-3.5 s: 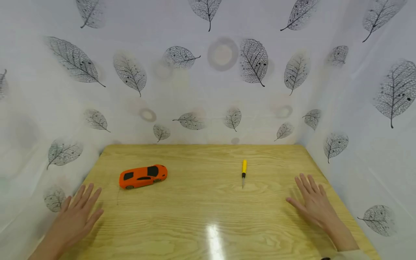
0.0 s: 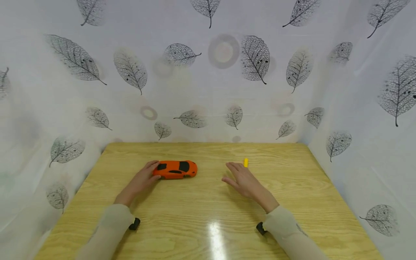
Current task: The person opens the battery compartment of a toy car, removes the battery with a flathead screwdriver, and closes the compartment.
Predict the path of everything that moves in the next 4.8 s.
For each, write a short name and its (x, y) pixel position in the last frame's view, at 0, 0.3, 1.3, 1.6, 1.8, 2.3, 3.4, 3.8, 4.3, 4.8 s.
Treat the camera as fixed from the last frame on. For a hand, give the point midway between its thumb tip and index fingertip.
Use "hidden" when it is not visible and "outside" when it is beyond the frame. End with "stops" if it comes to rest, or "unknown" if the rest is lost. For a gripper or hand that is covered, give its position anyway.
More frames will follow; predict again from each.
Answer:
orange toy car: (174, 170) (181, 170) (201, 170) (203, 170) (203, 170) (204, 171) (205, 173) (205, 176) (205, 179) (205, 183)
right hand: (224, 171) (221, 170) (213, 170) (215, 170) (215, 170) (216, 170) (217, 173) (218, 177) (218, 181) (218, 185)

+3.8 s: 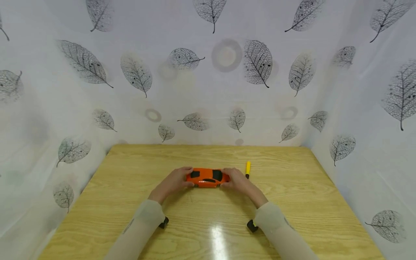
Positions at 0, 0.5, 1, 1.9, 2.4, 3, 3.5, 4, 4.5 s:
orange toy car: (207, 178) (207, 181) (207, 185) (208, 195) (208, 199) (209, 200) stops
left hand: (193, 177) (193, 181) (193, 185) (193, 195) (193, 199) (193, 201) (193, 205) (193, 202) (192, 200)
right hand: (220, 179) (220, 183) (221, 187) (222, 197) (223, 202) (224, 203) (224, 206) (225, 204) (226, 203)

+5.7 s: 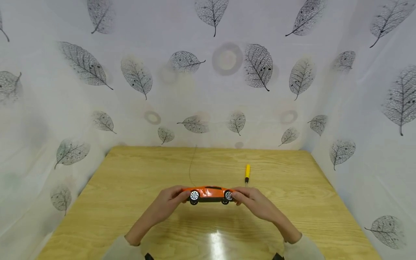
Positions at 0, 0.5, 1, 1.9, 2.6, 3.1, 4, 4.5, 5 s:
left hand: (190, 195) (188, 188) (188, 186) (188, 177) (189, 175) (189, 177) (192, 189) stops
right hand: (231, 195) (231, 188) (233, 187) (232, 177) (233, 179) (230, 188) stops

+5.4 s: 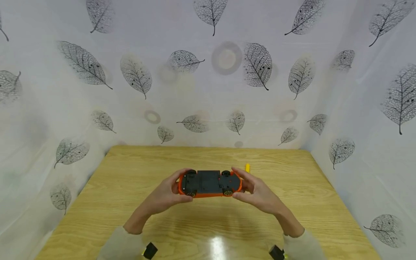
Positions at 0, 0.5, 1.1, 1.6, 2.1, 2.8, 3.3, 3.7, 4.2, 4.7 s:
black battery cover: (209, 181) (209, 182) (211, 186) (214, 189) (213, 189) (213, 187) (214, 184) (215, 184) (215, 184) (220, 180)
left hand: (192, 184) (192, 185) (195, 188) stops
right hand: (233, 181) (234, 178) (225, 187) (225, 194) (222, 194) (222, 186) (222, 181) (219, 186) (219, 189) (224, 184)

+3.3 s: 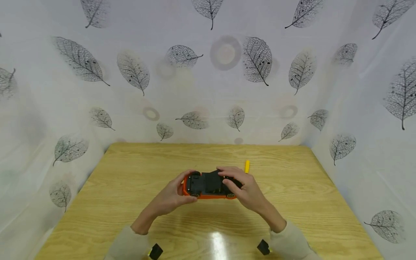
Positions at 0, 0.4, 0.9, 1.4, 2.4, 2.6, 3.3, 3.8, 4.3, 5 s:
black battery cover: (213, 181) (213, 181) (214, 182) (219, 178) (245, 162) (252, 159) (280, 152) (291, 151) (290, 153) (278, 161)
right hand: (221, 179) (218, 183) (218, 186) (223, 181) (251, 167) (258, 165) (285, 158) (297, 157) (295, 158) (282, 163)

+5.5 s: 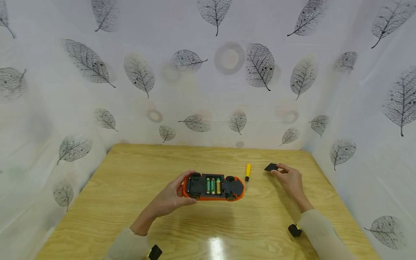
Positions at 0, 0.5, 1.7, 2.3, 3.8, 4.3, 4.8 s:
right hand: (275, 168) (272, 171) (271, 175) (269, 167) (247, 171) stops

